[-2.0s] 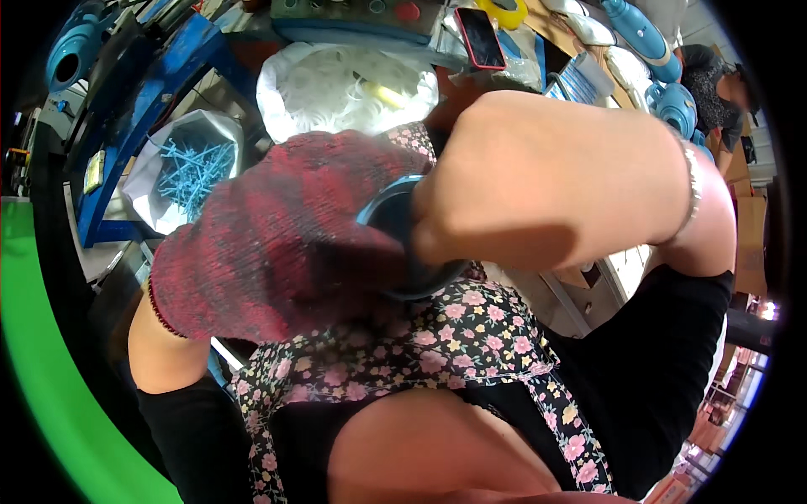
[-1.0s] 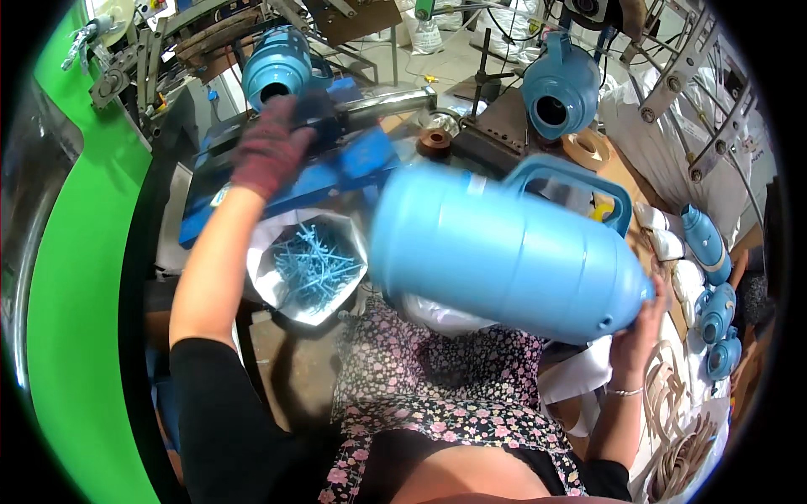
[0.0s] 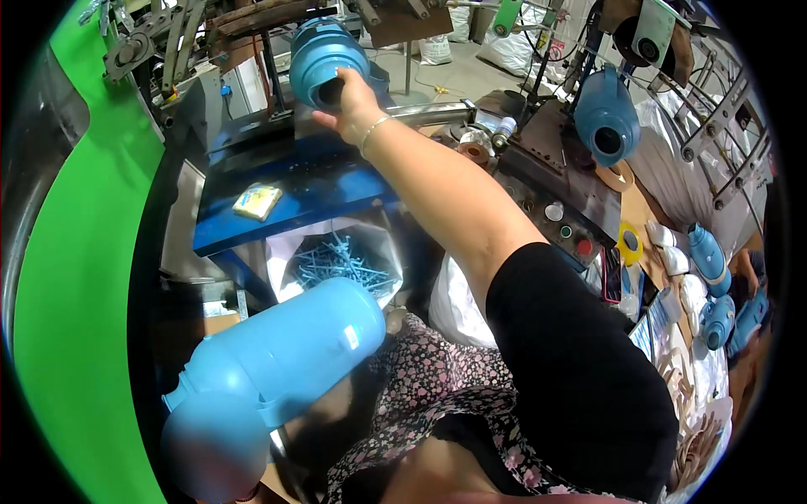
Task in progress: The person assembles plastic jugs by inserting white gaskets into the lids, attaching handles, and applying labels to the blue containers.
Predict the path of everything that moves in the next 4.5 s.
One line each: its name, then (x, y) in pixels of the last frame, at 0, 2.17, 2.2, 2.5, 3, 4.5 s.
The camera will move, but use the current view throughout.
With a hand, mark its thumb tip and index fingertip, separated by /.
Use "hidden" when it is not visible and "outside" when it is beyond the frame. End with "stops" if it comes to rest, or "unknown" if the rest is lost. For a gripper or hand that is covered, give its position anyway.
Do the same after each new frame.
blue plastic jug: (328, 63) (549, 194) stops
blue plastic jug: (277, 355) (605, 125) stops
blue plastic jug: (607, 116) (505, 340) (522, 340) (561, 365) (577, 381) (519, 361)
beige curved handle: hidden hidden hidden (636, 351) (648, 269) (525, 202)
left hand: (194, 426)/(179, 413) (428, 304)/(450, 275) (453, 311)/(484, 280) (536, 361)/(545, 343) (558, 379)/(577, 344) (523, 289)/(524, 289)
right hand: (343, 66)/(341, 82) (575, 234)/(562, 234) (565, 266)/(559, 270) (667, 367)/(667, 365) (666, 314)/(664, 310) (617, 361)/(630, 304)

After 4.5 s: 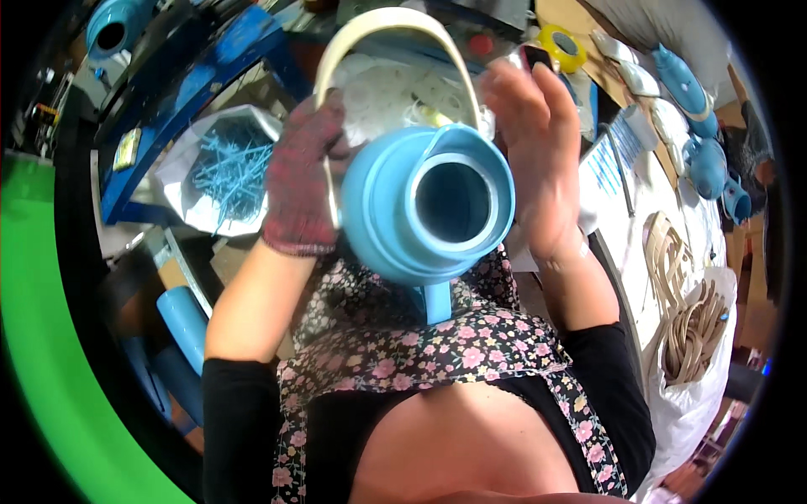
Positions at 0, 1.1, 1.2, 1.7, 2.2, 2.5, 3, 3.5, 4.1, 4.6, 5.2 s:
blue plastic jug: (426, 204) (721, 226) stops
blue plastic jug: (184, 325) (184, 325) (184, 325) (199, 352) (157, 348) (274, 144) (365, 207) (369, 161) (443, 148) (348, 127) (280, 182)
beige curved handle: (393, 18) hidden hidden hidden hidden hidden (733, 232) stops
dark metal rod: (620, 170) (620, 170) (620, 170) (620, 170) (620, 170) (620, 170) (620, 170) (620, 170) (620, 170) (620, 170) (625, 134)
small barcode label: hidden hidden hidden hidden hidden hidden hidden hidden (471, 152) (368, 145) (318, 241)
left hand: (325, 105)/(345, 106) (251, 296)/(241, 291) (221, 314)/(218, 313) (188, 326)/(175, 312) (190, 338)/(176, 338) (147, 285)/(126, 266) (248, 255)/(259, 233) (226, 233)/(248, 184) (318, 231)/(327, 173) (267, 251)/(277, 220) (223, 273)/(222, 256)
right hand: (515, 190)/(519, 77) (618, 141)/(602, 134) (606, 131)/(586, 119) (560, 161)/(548, 151) (326, 274)/(288, 222) (307, 201)/(302, 190) (491, 183)/(486, 171) (573, 188)/(581, 179) (493, 154)/(481, 148) (493, 147)/(503, 148) (631, 157)/(634, 152)

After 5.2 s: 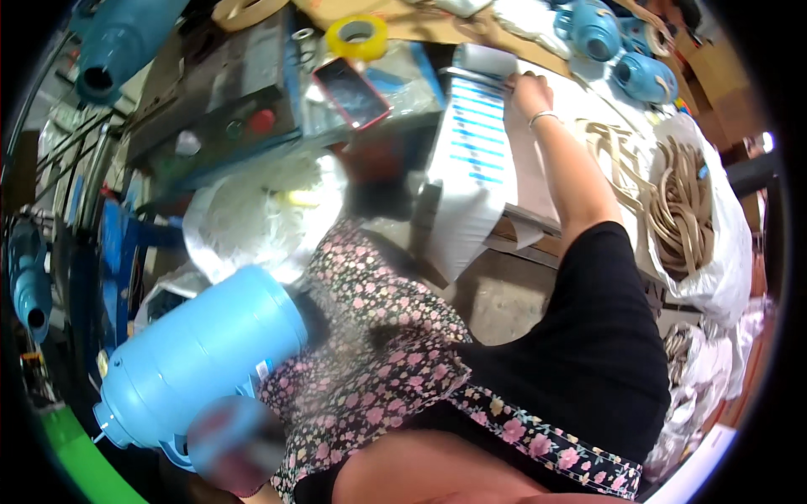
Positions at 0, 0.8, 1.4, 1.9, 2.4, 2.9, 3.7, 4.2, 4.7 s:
blue plastic jug: (202, 359) (233, 404) (212, 379) (176, 347) (140, 385) (198, 375) (289, 397) (329, 428) (211, 419)
yellow-handled knife: (296, 198) (282, 203) (252, 321) (210, 354) (293, 189) stops
white ring gasket: hidden hidden hidden hidden (282, 208) (209, 232) (277, 422) hidden hidden
left hand: (214, 434)/(208, 420) (197, 448)/(185, 429) (221, 420)/(199, 409) (193, 400)/(171, 397) (157, 440)/(142, 440) (196, 457)/(168, 429) (302, 445)/(269, 411) (325, 463)/(322, 452) (68, 322)/(56, 293)
right hand: (505, 89)/(505, 81) (256, 202)/(238, 194) (262, 320)/(250, 302) (228, 339)/(211, 341) (292, 211)/(276, 206) (224, 233)/(224, 231) (346, 434)/(316, 435) (387, 421)/(374, 402) (327, 225)/(332, 181)

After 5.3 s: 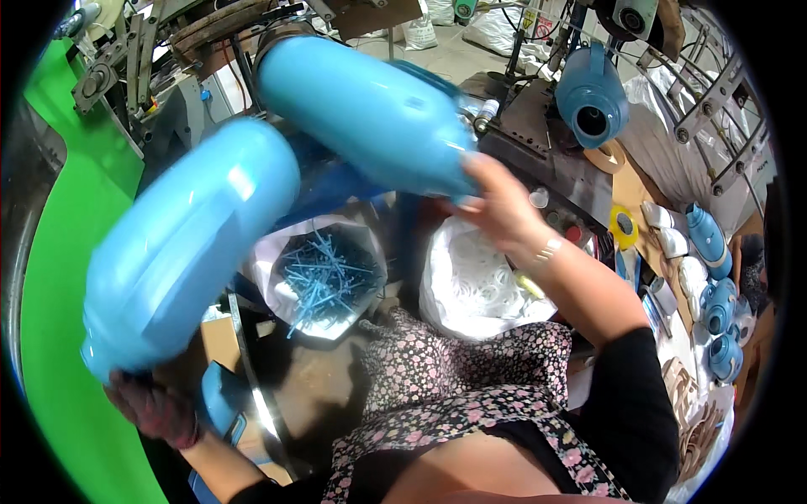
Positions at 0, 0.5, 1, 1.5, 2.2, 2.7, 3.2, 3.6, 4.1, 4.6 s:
blue plastic jug: (189, 246) (237, 344) (589, 299) (648, 307) (592, 97) stops
blue plastic jug: (591, 96) (591, 96) (591, 96) (591, 93) (437, 356) (442, 318) (470, 367) (463, 360) (463, 360) (502, 360)
blue plastic jug: (372, 116) (289, 67) (213, 104) stops
beige curved handle: hidden hidden hidden hidden hidden hidden (662, 355) (707, 314) (622, 187) (570, 256)
small barcode label: hidden (302, 305) (477, 289) (622, 261) hidden hidden hidden hidden hidden hidden
left hand: (164, 359)/(142, 348) (177, 428)/(158, 416) (481, 192)/(508, 154) (594, 131)/(571, 129) (337, 380)/(349, 359) (457, 322)/(461, 290) (475, 406)/(492, 381) (537, 399)/(563, 338) (530, 225)/(535, 214) (481, 305)/(478, 287)
right hand: (464, 160)/(455, 155) (299, 69)/(294, 88) (667, 282)/(690, 216) (648, 413)/(643, 378) (575, 105)/(551, 108) (594, 304)/(596, 295) (656, 369)/(659, 368) (700, 324)/(701, 319) (580, 281)/(573, 262) (558, 302)/(551, 305)

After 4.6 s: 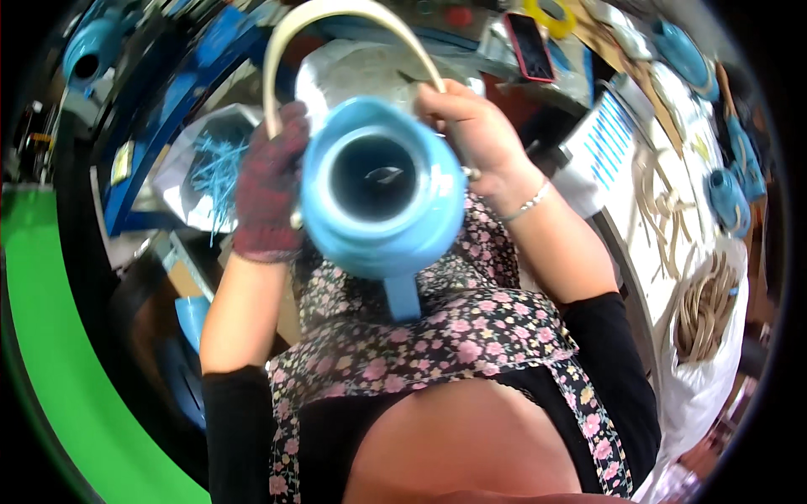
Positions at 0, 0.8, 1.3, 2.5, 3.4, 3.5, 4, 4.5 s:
blue plastic jug: (382, 189) (396, 170) (417, 179) (707, 147) stops
beige curved handle: (347, 6) outside (349, 13) (663, 165) hidden hidden hidden hidden
white sack of blue plastic scraps: (208, 170) (208, 170) (208, 170) (208, 170) (212, 186) (221, 175) (223, 175) (223, 162)
left hand: (292, 126)/(300, 107) (280, 116)/(295, 83) (336, 115)/(323, 87) (262, 246)/(263, 241) (206, 179)/(197, 176) (186, 182)/(181, 173) (203, 160)/(193, 155) (210, 128)/(201, 124)
right hand: (421, 89)/(416, 98) (485, 65)/(437, 78) (407, 225)/(446, 79) (545, 104)/(534, 94) (247, 97)/(253, 91) (249, 78)/(250, 77) (244, 103)/(245, 93) (276, 120)/(282, 123)

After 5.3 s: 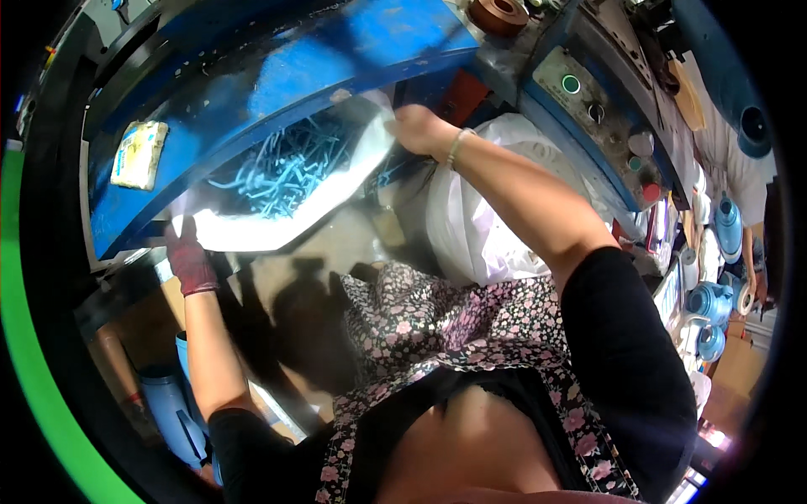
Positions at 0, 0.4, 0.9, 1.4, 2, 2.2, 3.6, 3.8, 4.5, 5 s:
blue plastic jug: (208, 382) (208, 382) (208, 382) (208, 382) (208, 382) (208, 382) (392, 248) (383, 239) (465, 237) (446, 222)
small barcode label: hidden hidden hidden hidden hidden hidden hidden hidden (619, 337) (606, 323)
blue plastic sprue: (383, 176) (383, 176) hidden hidden (293, 196) hidden hidden hidden hidden hidden
left hand: (182, 220)/(175, 213) (223, 279)/(222, 269) (394, 188)/(391, 180) (391, 175)/(391, 171) (315, 237)/(318, 214) (279, 271)/(276, 257) (506, 439)/(548, 415) (516, 429)/(538, 395) (583, 401)/(583, 372) (571, 407)/(563, 366)
right hand: (379, 113)/(384, 121) (412, 126)/(407, 129) (606, 337)/(615, 315) (608, 335)/(616, 312) (599, 325)/(607, 299) (602, 313)/(603, 297) (606, 348)/(590, 333) (635, 323)/(639, 310) (628, 339)/(620, 331) (601, 315)/(607, 299)

